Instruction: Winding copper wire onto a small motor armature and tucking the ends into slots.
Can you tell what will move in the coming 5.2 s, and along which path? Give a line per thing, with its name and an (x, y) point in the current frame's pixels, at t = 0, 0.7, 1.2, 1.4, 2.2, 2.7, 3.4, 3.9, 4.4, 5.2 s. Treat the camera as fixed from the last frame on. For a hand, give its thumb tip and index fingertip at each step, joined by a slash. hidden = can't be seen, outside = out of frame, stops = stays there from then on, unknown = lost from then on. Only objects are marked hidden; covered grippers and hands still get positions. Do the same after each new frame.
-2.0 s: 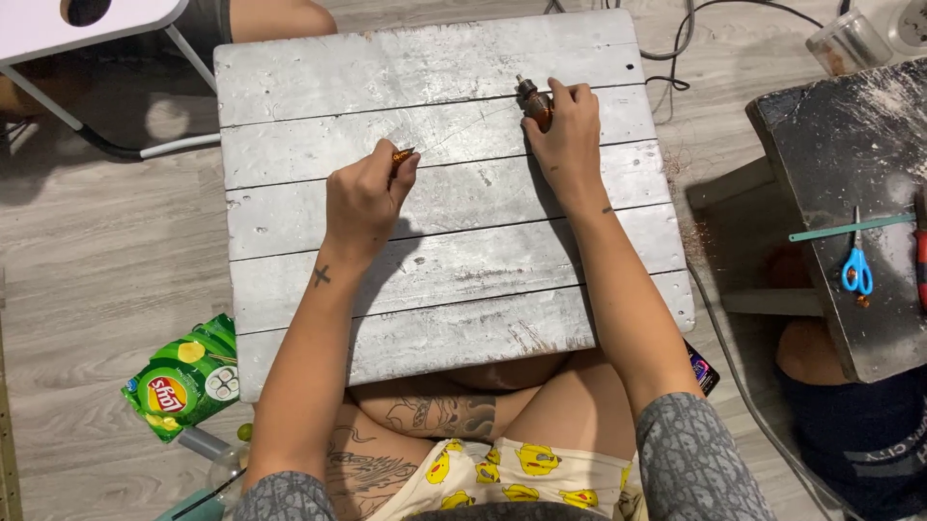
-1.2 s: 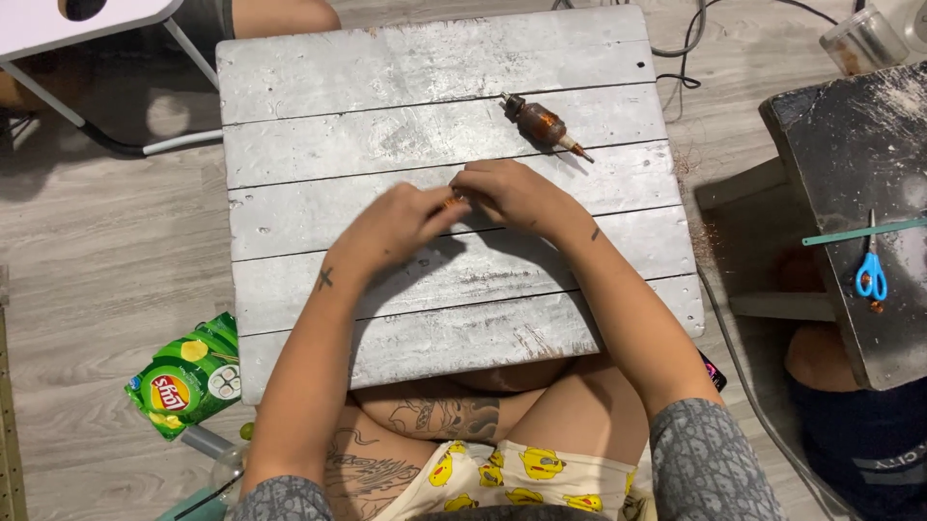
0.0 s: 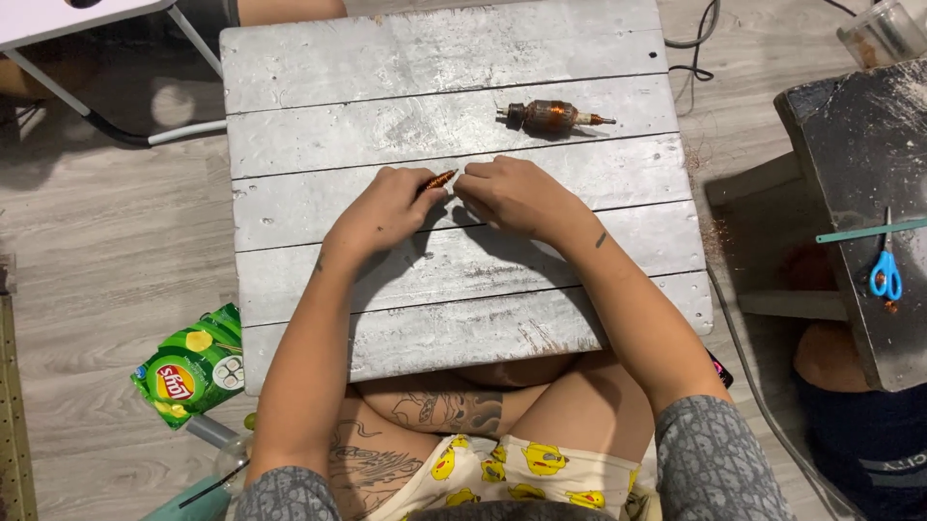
motor armature with copper windings: (550, 117) (548, 149) (549, 179) (548, 189) (533, 212) (524, 225) (548, 137) (555, 107) (572, 128) (572, 128)
thin rod wrapped in copper wire: (427, 185) (430, 186) (437, 227) (418, 186) (423, 187) (382, 146) (326, 156) (356, 146) (415, 174) (436, 205)
left hand: (435, 194)/(437, 205) (441, 192)/(438, 209) (452, 238)/(442, 255) (431, 197)/(429, 216) (443, 193)/(442, 209) (398, 129)/(402, 166) (321, 96)/(335, 133) (381, 130)/(380, 163) (435, 178)/(409, 207) (452, 213)/(420, 246)
right hand: (465, 191)/(470, 196) (466, 193)/(464, 200) (463, 191)/(459, 196) (460, 197)/(457, 206) (462, 191)/(460, 198) (517, 263)/(509, 176) (535, 125)/(527, 128) (543, 114)/(556, 106) (468, 173)/(452, 149) (465, 203)/(448, 211)

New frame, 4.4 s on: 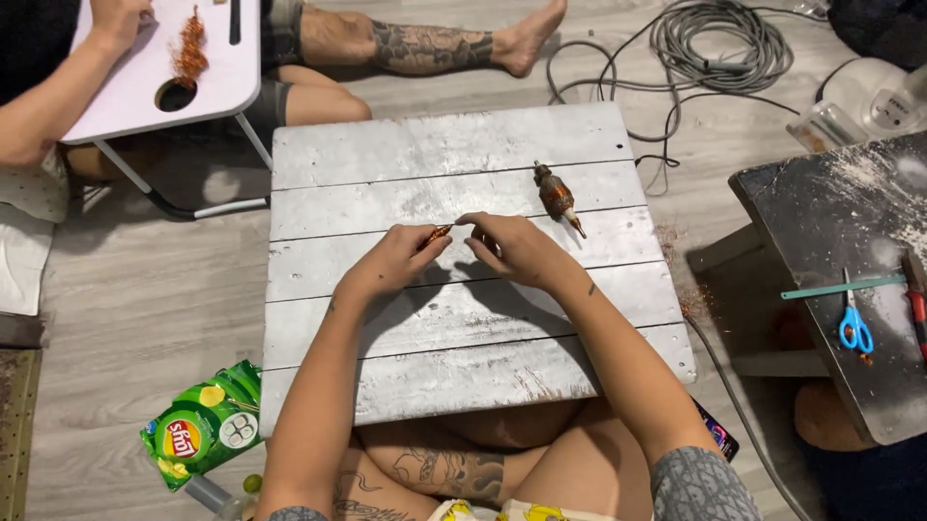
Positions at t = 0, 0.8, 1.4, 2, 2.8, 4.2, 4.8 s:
thin rod wrapped in copper wire: (430, 237) (446, 261) (437, 247) (458, 289) (461, 280) (439, 263) (448, 268)
left hand: (446, 241)/(424, 264) (459, 268)/(432, 294) (452, 250)/(447, 263) (462, 292)/(464, 308) (468, 291)/(467, 302) (443, 270)/(443, 281) (453, 277)/(451, 292)
right hand: (473, 237)/(460, 218) (470, 261)/(456, 269) (470, 255)/(461, 248) (474, 255)/(468, 258) (476, 245)/(467, 251) (471, 252)/(459, 256) (479, 241)/(473, 242)

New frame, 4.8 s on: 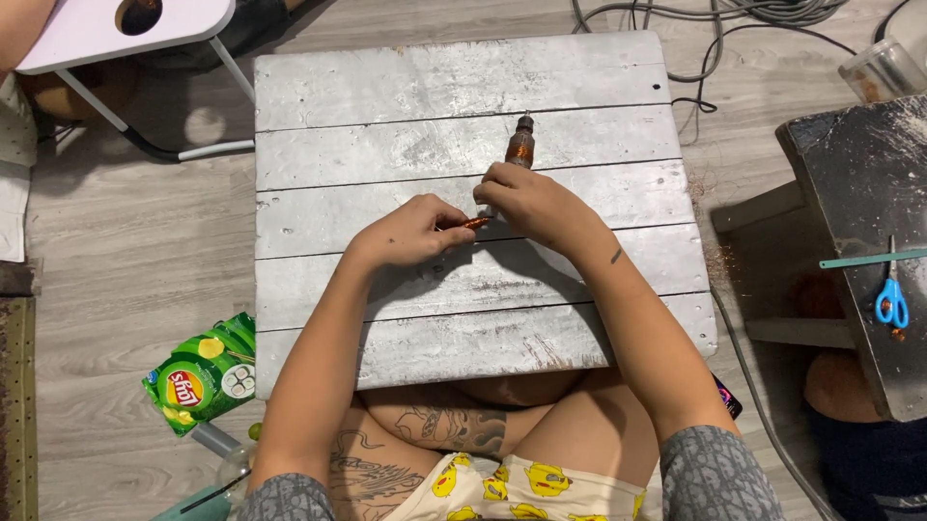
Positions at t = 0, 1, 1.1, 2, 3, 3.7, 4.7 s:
motor armature with copper windings: (519, 153) (501, 159) (500, 158) (530, 154) (566, 156) (629, 131) (629, 131)
thin rod wrapped in copper wire: (458, 226) (440, 181) (440, 183) (390, 157) (287, 169) (375, 172) (454, 205)
left hand: (463, 236)/(460, 253) (462, 173)/(436, 214) (462, 177)/(438, 214) (411, 141)/(412, 174) (259, 111)/(288, 140) (404, 152)/(402, 176) (471, 209)/(457, 239)
right hand: (492, 196)/(486, 196) (509, 177)/(487, 134) (508, 178)/(489, 135) (527, 142)/(525, 129) (579, 133)/(558, 132) (547, 140)/(541, 104) (479, 222)/(476, 223)

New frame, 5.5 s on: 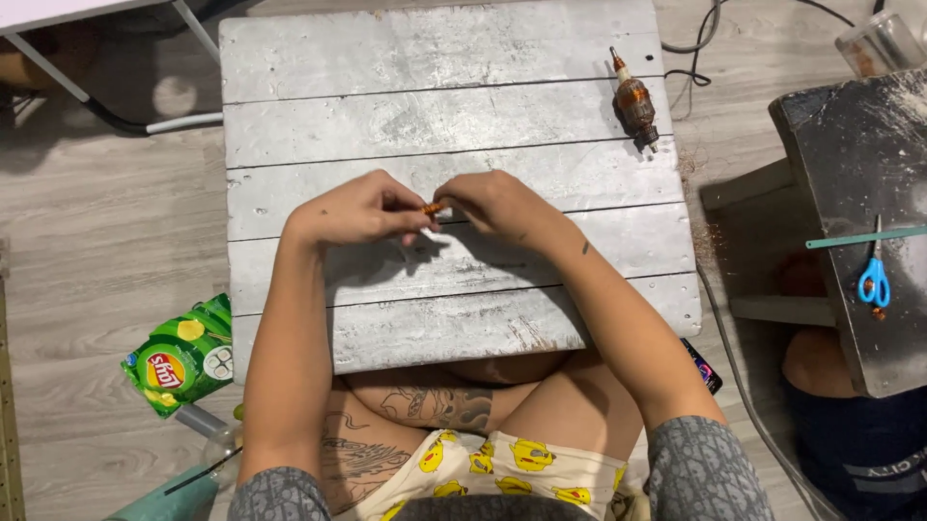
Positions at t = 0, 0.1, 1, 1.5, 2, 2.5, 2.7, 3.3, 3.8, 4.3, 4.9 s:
motor armature with copper windings: (634, 106) (634, 106) (634, 106) (634, 106) (634, 106) (634, 106) (624, 110) (626, 116) (610, 106) (582, 108) (567, 118)
thin rod wrapped in copper wire: (417, 211) (431, 225) (428, 201) (433, 210) (427, 184) (424, 171) (421, 167) (420, 163) (358, 136) (374, 149) (271, 131)
left hand: (429, 225)/(433, 237) (436, 237)/(436, 255) (439, 202)/(437, 225) (434, 216)/(450, 230) (439, 191)/(430, 214) (446, 166)/(426, 207) (445, 163)/(425, 201) (443, 153)/(419, 196) (376, 120)/(360, 169) (404, 140)/(379, 188) (230, 81)/(278, 129)
right hand: (448, 198)/(443, 203) (451, 191)/(453, 189) (458, 196)/(452, 200) (461, 199)/(455, 206) (460, 183)/(465, 189) (510, 159)/(495, 149) (650, 127)/(607, 83) (623, 133)/(621, 93) (603, 127)/(606, 86) (568, 120)/(589, 96) (575, 133)/(569, 95)

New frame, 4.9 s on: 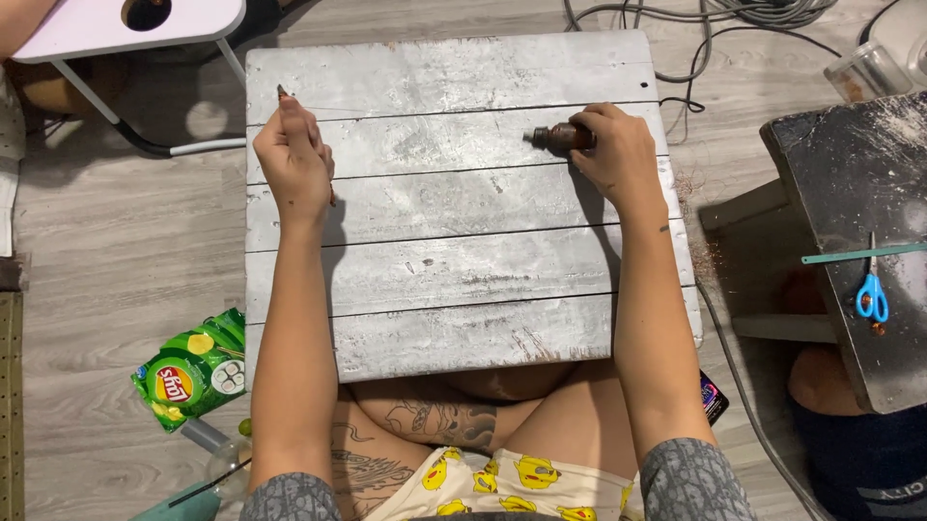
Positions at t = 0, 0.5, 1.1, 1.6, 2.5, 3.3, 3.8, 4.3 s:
motor armature with copper windings: (571, 139) (552, 193) (582, 161) (582, 119) (575, 158) (583, 163) stops
thin rod wrapped in copper wire: (307, 145) (292, 148) (274, 148) (289, 145) hidden hidden (442, 239) (422, 182)
left hand: (276, 101)/(313, 143) (255, 96)/(289, 133) (224, 91)/(265, 127) (252, 96)/(285, 134) outside/(429, 22) (450, 124)/(423, 160) (457, 255)/(425, 273) (429, 193)/(420, 190)
right hand: (578, 155)/(573, 121) (566, 211)/(541, 181) (591, 187)/(578, 140) (578, 137)/(594, 104) (583, 178)/(577, 143) (472, 192)/(477, 123) (465, 193)/(465, 210) (468, 206)/(463, 212)

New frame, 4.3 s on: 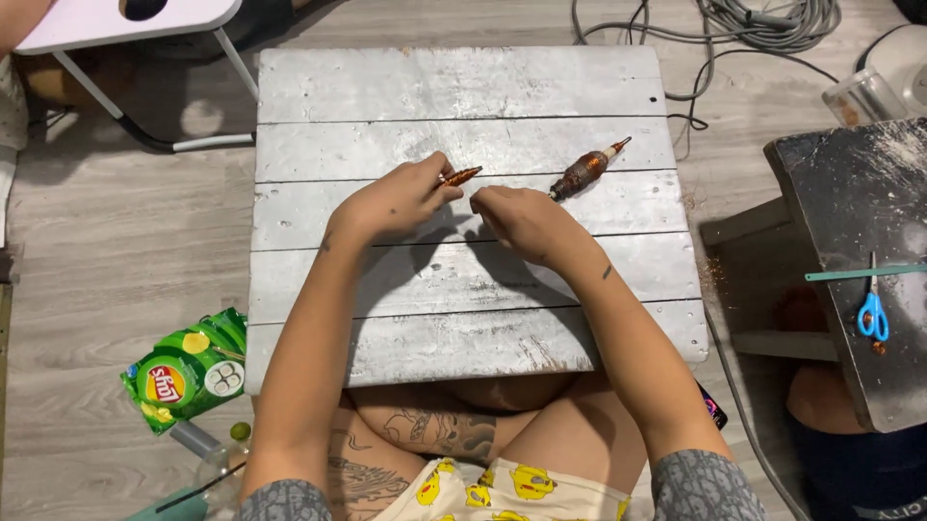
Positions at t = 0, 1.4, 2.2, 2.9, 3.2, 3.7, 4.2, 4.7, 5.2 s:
thin rod wrapped in copper wire: (443, 182) (440, 184) (463, 179) (475, 218) (467, 180) (463, 176) (431, 149) (426, 149) (438, 160)
left hand: (450, 192)/(439, 190) (447, 187)/(459, 174) (460, 189)/(463, 187) (475, 220)/(474, 233) (462, 185)/(464, 192) (484, 170)/(476, 187) (452, 143)/(457, 162) (451, 139)/(453, 157) (467, 155)/(456, 165)
right hand: (485, 206)/(481, 212) (503, 217)/(500, 221) (493, 194)/(494, 207) (511, 175)/(512, 187) (494, 191)/(501, 201) (489, 194)/(484, 191) (497, 170)/(484, 167) (511, 163)/(502, 146) (511, 163)/(509, 136)

